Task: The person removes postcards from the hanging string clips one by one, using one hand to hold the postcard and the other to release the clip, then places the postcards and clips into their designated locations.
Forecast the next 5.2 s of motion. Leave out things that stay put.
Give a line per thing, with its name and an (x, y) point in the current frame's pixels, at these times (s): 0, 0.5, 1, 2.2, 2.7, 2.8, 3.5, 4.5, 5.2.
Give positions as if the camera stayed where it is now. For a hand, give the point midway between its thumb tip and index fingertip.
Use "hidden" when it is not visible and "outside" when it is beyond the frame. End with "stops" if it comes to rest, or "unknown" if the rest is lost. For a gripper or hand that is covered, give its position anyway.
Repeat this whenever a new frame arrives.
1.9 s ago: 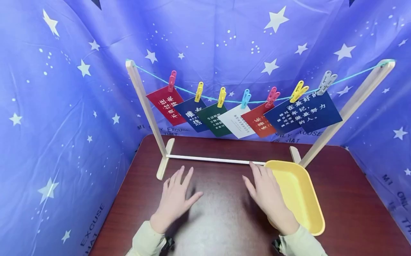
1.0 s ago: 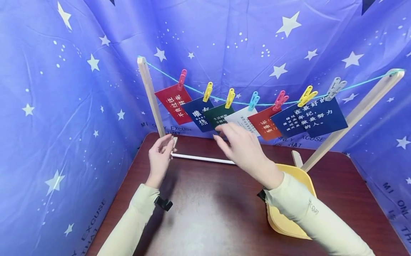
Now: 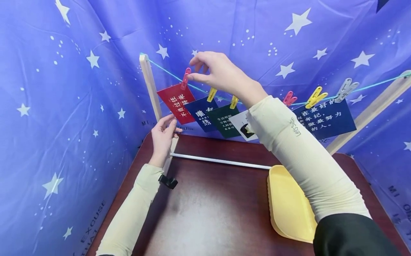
red postcard: (179, 104) (179, 104) (178, 106) (175, 104) (171, 105) (171, 105) (166, 110) (170, 116) (182, 122)
red clothespin: (186, 78) (186, 78) (186, 78) (184, 77) (184, 74) (184, 74) (196, 72) (220, 90) (232, 103)
left hand: (180, 117) (179, 113) (178, 114) (176, 115) (172, 116) (170, 117) (165, 122) (169, 128) (179, 134)
right hand: (195, 72) (191, 73) (191, 73) (193, 69) (195, 65) (194, 66) (206, 67) (229, 87) (242, 100)

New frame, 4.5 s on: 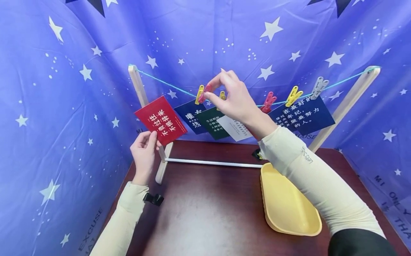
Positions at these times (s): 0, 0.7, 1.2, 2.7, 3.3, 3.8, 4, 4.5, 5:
red postcard: (161, 121) (171, 126) (177, 130) (189, 143) (193, 149) (197, 153) (197, 155) (199, 160) (207, 169)
red clothespin: (205, 94) (218, 105) (227, 116) (242, 135) (248, 145) (253, 152) (255, 155) (260, 167) (264, 174)
left hand: (161, 133) (169, 137) (174, 142) (185, 153) (189, 158) (192, 161) (192, 163) (195, 168) (201, 176)
right hand: (212, 90) (224, 102) (233, 114) (248, 136) (252, 143) (257, 151) (258, 154) (264, 165) (268, 173)

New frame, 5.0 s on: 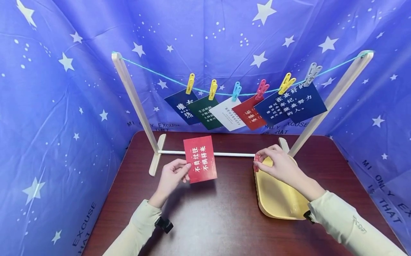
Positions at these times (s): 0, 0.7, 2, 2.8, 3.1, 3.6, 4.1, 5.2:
red postcard: (200, 159) (213, 172) (225, 190) (222, 194) stops
red clothespin: (257, 163) (264, 172) (269, 188) (269, 197) (269, 199) stops
left hand: (195, 167) (208, 178) (222, 196) (217, 197) (217, 195) (216, 196) (216, 196) (218, 190)
right hand: (262, 161) (269, 171) (271, 187) (272, 194) (272, 196) (273, 201) (273, 201) (277, 195)

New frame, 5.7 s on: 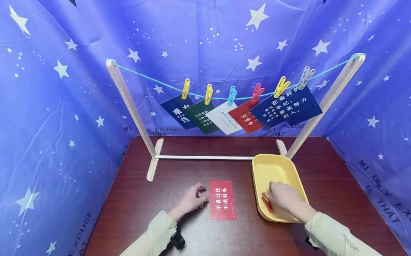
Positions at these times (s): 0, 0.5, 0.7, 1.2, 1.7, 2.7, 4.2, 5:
left hand: (212, 194) (207, 190) (204, 184) (199, 172) (194, 159) (184, 134) (186, 123) (185, 125)
right hand: (274, 195) (271, 185) (267, 179) (254, 153) (241, 138) (207, 113) (190, 81) (191, 82)

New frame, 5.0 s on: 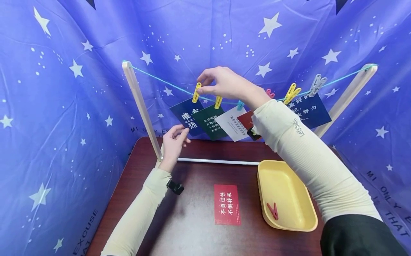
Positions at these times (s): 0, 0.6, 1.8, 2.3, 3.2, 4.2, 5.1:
blue postcard with four large characters: (189, 116) (189, 116) (189, 117) (187, 117) (182, 117) (179, 123) (181, 131)
yellow clothespin: (196, 92) (197, 92) (197, 92) (198, 91) (203, 87) (223, 90) (246, 107)
left hand: (193, 128) (192, 129) (192, 130) (190, 131) (184, 133) (179, 138) (180, 146)
right hand: (203, 86) (203, 88) (208, 87) (208, 85) (214, 82) (237, 86) (260, 106)

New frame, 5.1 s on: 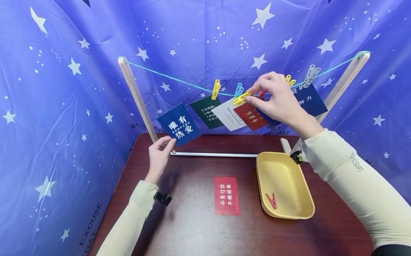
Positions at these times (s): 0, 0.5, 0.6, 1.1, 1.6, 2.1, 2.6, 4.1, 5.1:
blue postcard with four large characters: (179, 125) (182, 128) (184, 128) (188, 133) (193, 137) (200, 145) (206, 152) (219, 175) (225, 187)
yellow clothespin: (241, 99) (249, 111) (251, 112) (255, 121) (259, 128) (262, 135) (266, 143) (277, 169) (282, 182)
left hand: (179, 140) (182, 143) (183, 144) (187, 148) (192, 152) (197, 159) (202, 165) (214, 184) (220, 195)
right hand: (255, 97) (260, 109) (262, 111) (266, 120) (268, 127) (270, 134) (273, 142) (283, 167) (288, 179)

